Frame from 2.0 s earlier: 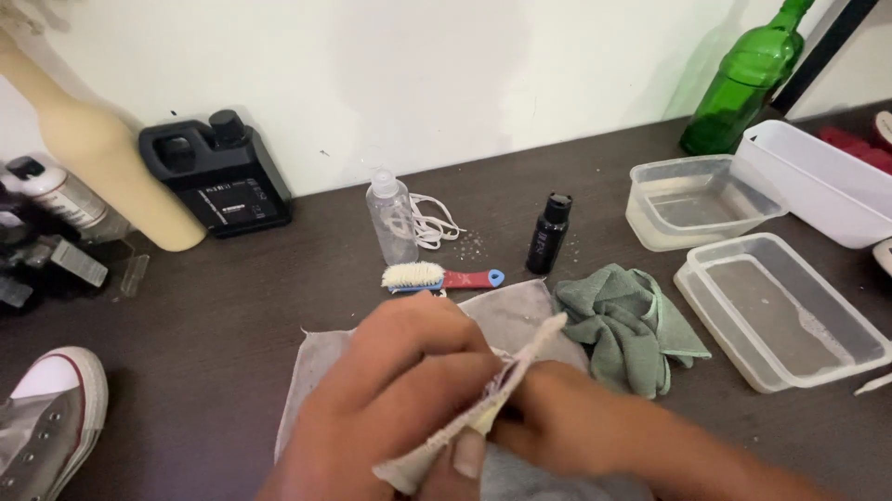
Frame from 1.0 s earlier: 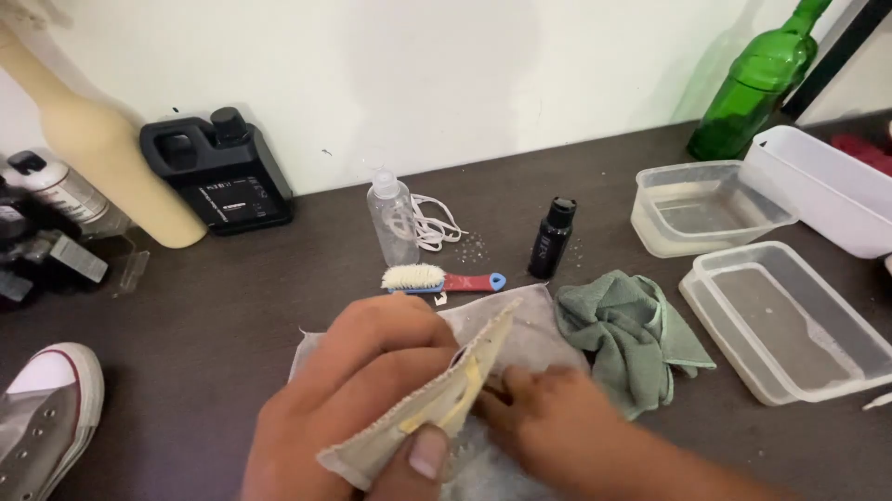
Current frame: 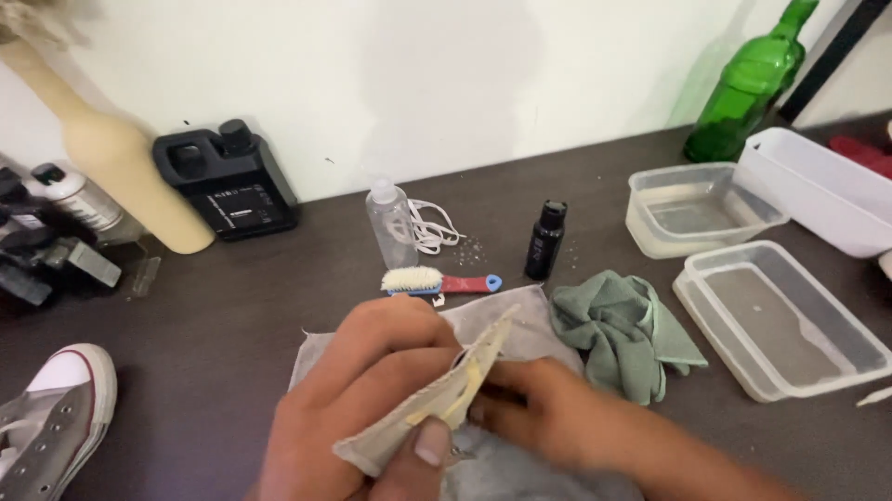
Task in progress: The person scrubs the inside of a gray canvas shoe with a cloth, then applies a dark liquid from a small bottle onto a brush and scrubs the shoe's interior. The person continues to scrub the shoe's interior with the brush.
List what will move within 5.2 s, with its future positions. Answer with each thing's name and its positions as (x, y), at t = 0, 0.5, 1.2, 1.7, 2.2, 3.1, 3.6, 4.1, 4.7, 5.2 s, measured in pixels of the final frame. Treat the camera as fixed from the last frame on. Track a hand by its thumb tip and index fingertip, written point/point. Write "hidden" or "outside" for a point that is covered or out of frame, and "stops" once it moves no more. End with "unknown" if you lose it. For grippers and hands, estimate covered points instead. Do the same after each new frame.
gray canvas shoe without laces: (435, 401) (453, 411) (455, 408) (453, 403) (448, 405) (450, 426) (447, 409) (429, 376) (423, 366) (404, 377)
dark wooden shoe brush: hidden (490, 428) (495, 415) (492, 395) (488, 378) (515, 418) (501, 386) (489, 356) (486, 348) (477, 356)
left hand: (439, 418)/(466, 379) (460, 433)/(483, 379) (462, 428)/(485, 378) (460, 422)/(482, 374) (445, 424)/(472, 378) (468, 442)/(497, 386) (448, 426)/(478, 378) (413, 397)/(449, 358) (401, 388)/(431, 350) (386, 395)/(432, 347)
right hand: (474, 409)/(468, 412) (470, 405)/(477, 425) (474, 395)/(468, 410) (475, 421)/(469, 416) (480, 414)/(484, 399) (481, 399)/(490, 408) (480, 436)/(480, 427) (501, 399)/(462, 361) (501, 381)/(458, 356) (496, 407)/(459, 361)

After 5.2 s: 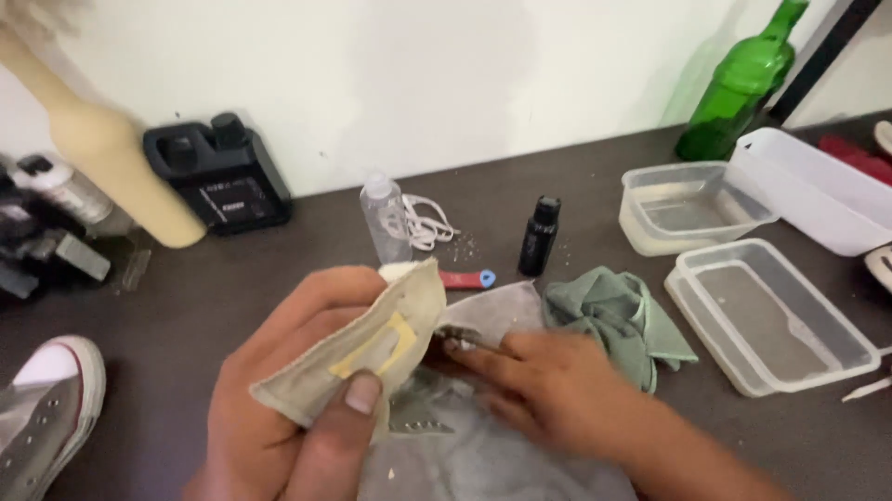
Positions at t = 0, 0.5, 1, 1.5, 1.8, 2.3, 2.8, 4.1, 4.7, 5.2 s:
gray canvas shoe without laces: (390, 356) (400, 359) (412, 368) (387, 357) (404, 375) (417, 394) (384, 365) (359, 455) (286, 462) outside
dark wooden shoe brush: (467, 342) (471, 392) (464, 387) (468, 352) (475, 396) (474, 366) (472, 339) (462, 425) (436, 450) (436, 450)
green microfiber cloth: (615, 320) (615, 320) (615, 320) (615, 320) (615, 320) (615, 320) (615, 320) (615, 320) (587, 332) (453, 456)
left hand: (371, 372)/(419, 329) (391, 381)/(435, 340) (395, 390)/(431, 356) (377, 385)/(418, 352) (396, 405)/(432, 357) (413, 413)/(450, 360) (364, 377)/(414, 340) outside/(387, 434) outside/(287, 448) outside
right hand: (485, 393)/(448, 348) (459, 393)/(432, 384) (459, 418)/(431, 387) (476, 397)/(438, 355) (462, 390)/(452, 394) (455, 416)/(460, 406) (473, 380)/(445, 345) (459, 463)/(459, 440) (575, 350)/(575, 275) (507, 438)/(488, 370)

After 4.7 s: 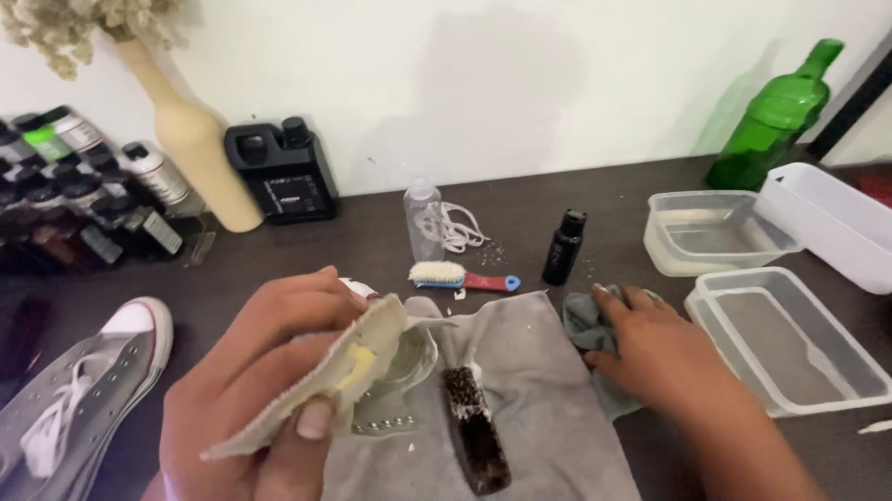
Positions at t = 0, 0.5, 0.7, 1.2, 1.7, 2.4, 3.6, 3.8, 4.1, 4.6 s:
gray canvas shoe without laces: (369, 365) (244, 433) (211, 433) (229, 456) (280, 458) (263, 479) (338, 394) (338, 411) (366, 402) (441, 319)
dark wooden shoe brush: (475, 429) (475, 429) (475, 429) (475, 429) (475, 429) (475, 429) (465, 431) (470, 423) (498, 395) (466, 360)
green microfiber cloth: (608, 338) (494, 402) (346, 443) (436, 392) (419, 500) (614, 331) (610, 346) stops
left hand: (320, 405)/(363, 365) (183, 458)/(272, 398) (164, 456)/(245, 395) (210, 474)/(280, 420) (267, 476)/(327, 420) outside/(292, 462) (307, 398)/(356, 353) (306, 444)/(367, 383) (346, 413)/(388, 369) (426, 321)/(455, 295)
right hand: (595, 357)/(600, 287) (526, 416)/(515, 350) (381, 458)/(358, 428) (374, 438)/(374, 437) (389, 457)/(374, 459) (623, 323)/(606, 285) (455, 500)/(508, 440) (488, 472)/(505, 429) (543, 429)/(522, 366) (491, 391)/(472, 350)

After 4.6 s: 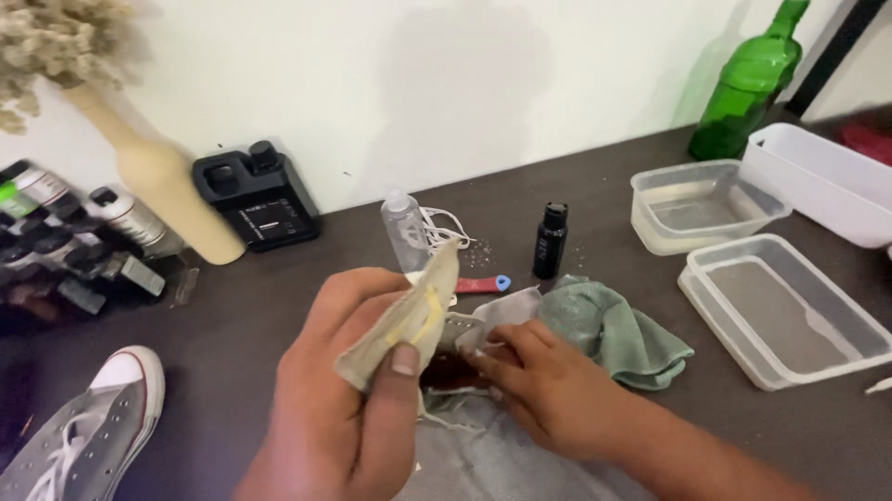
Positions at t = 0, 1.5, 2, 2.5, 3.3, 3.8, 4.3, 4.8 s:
gray canvas shoe without laces: (421, 341) (465, 347) (464, 383) (462, 373) (477, 361) (475, 359) (475, 354) (478, 347)
dark wooden shoe brush: (460, 370) hidden hidden hidden hidden hidden hidden (507, 372)
left hand: (403, 346)/(434, 312) (467, 351)/(500, 343) (483, 388)/(517, 372) (468, 381)/(502, 359) (477, 374)/(504, 354) (467, 370)/(499, 352) (468, 363)/(494, 346) (474, 358)/(494, 347)
right hand: (492, 395)/(468, 356) (492, 422)/(478, 405) (438, 429)/(422, 424) (482, 418)/(480, 423) (493, 419)/(497, 412) (482, 412)/(487, 411) (484, 428)/(468, 406) (482, 429)/(464, 410)

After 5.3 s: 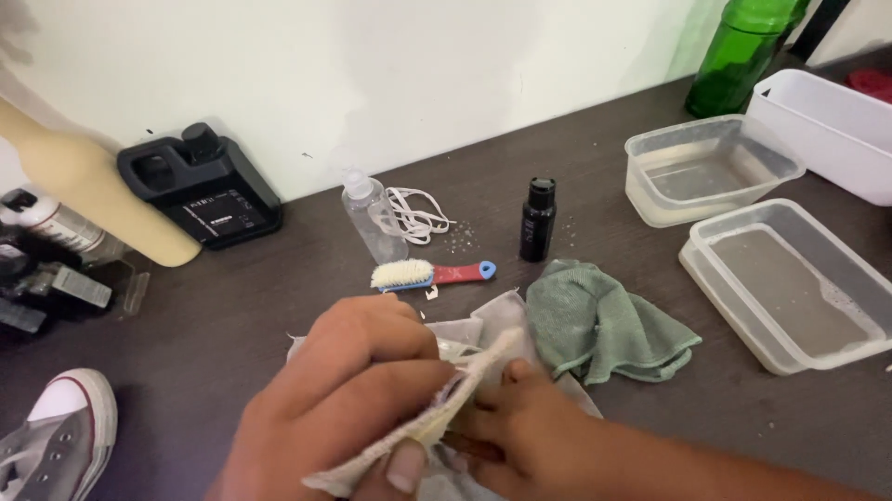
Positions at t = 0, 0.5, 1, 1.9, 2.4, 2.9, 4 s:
gray canvas shoe without laces: (432, 412) (439, 406) (441, 406) (444, 422) (440, 419) (440, 426) (472, 455)
left hand: (416, 441)/(457, 390) (430, 450)/(467, 388) (436, 449)/(472, 386) (438, 447)/(484, 388) (444, 452)/(482, 390) (442, 462)/(485, 396) (462, 498)/(501, 437)
right hand: (461, 452)/(439, 433) (458, 435)/(453, 416) (468, 432)/(453, 408) (465, 447)/(464, 431) (464, 433)/(465, 427) (474, 429)/(480, 427) (468, 450)/(489, 436)

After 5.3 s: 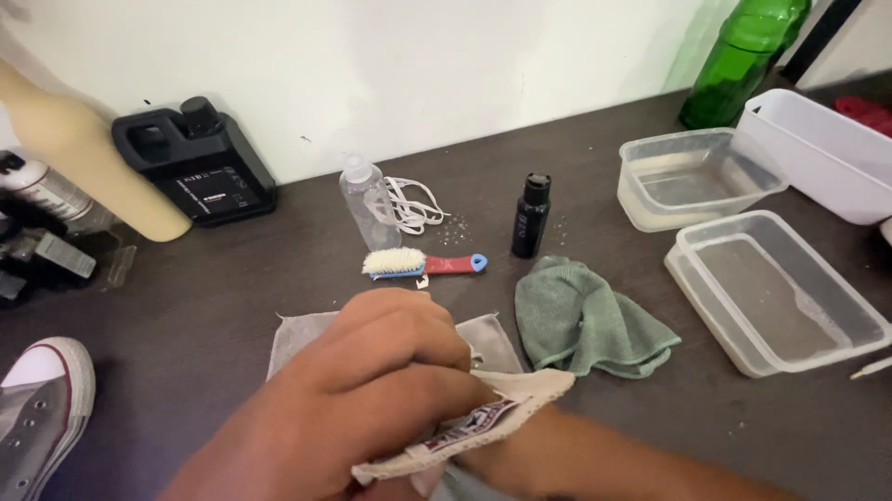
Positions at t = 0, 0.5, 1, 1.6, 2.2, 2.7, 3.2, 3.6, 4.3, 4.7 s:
gray canvas shoe without laces: (457, 420) (430, 407) (432, 392) (439, 405) (426, 412) (393, 384) (407, 389) (415, 394) (396, 391) (407, 395)
left hand: (448, 469)/(495, 411) (407, 456)/(477, 399) (419, 435)/(475, 384) (430, 444)/(485, 399) (406, 430)/(480, 402) (387, 406)/(443, 382) (390, 412)/(451, 383) (402, 421)/(456, 386) (388, 417)/(443, 383) (394, 423)/(451, 396)
right hand: (429, 398)/(438, 394) (437, 401)/(449, 396) (466, 385)/(470, 375) (459, 388)/(480, 388) (433, 415)/(446, 398) (433, 409)/(440, 394) (468, 389)/(467, 378) (427, 403)/(431, 401) (428, 412)/(452, 406) (445, 402)/(461, 397)

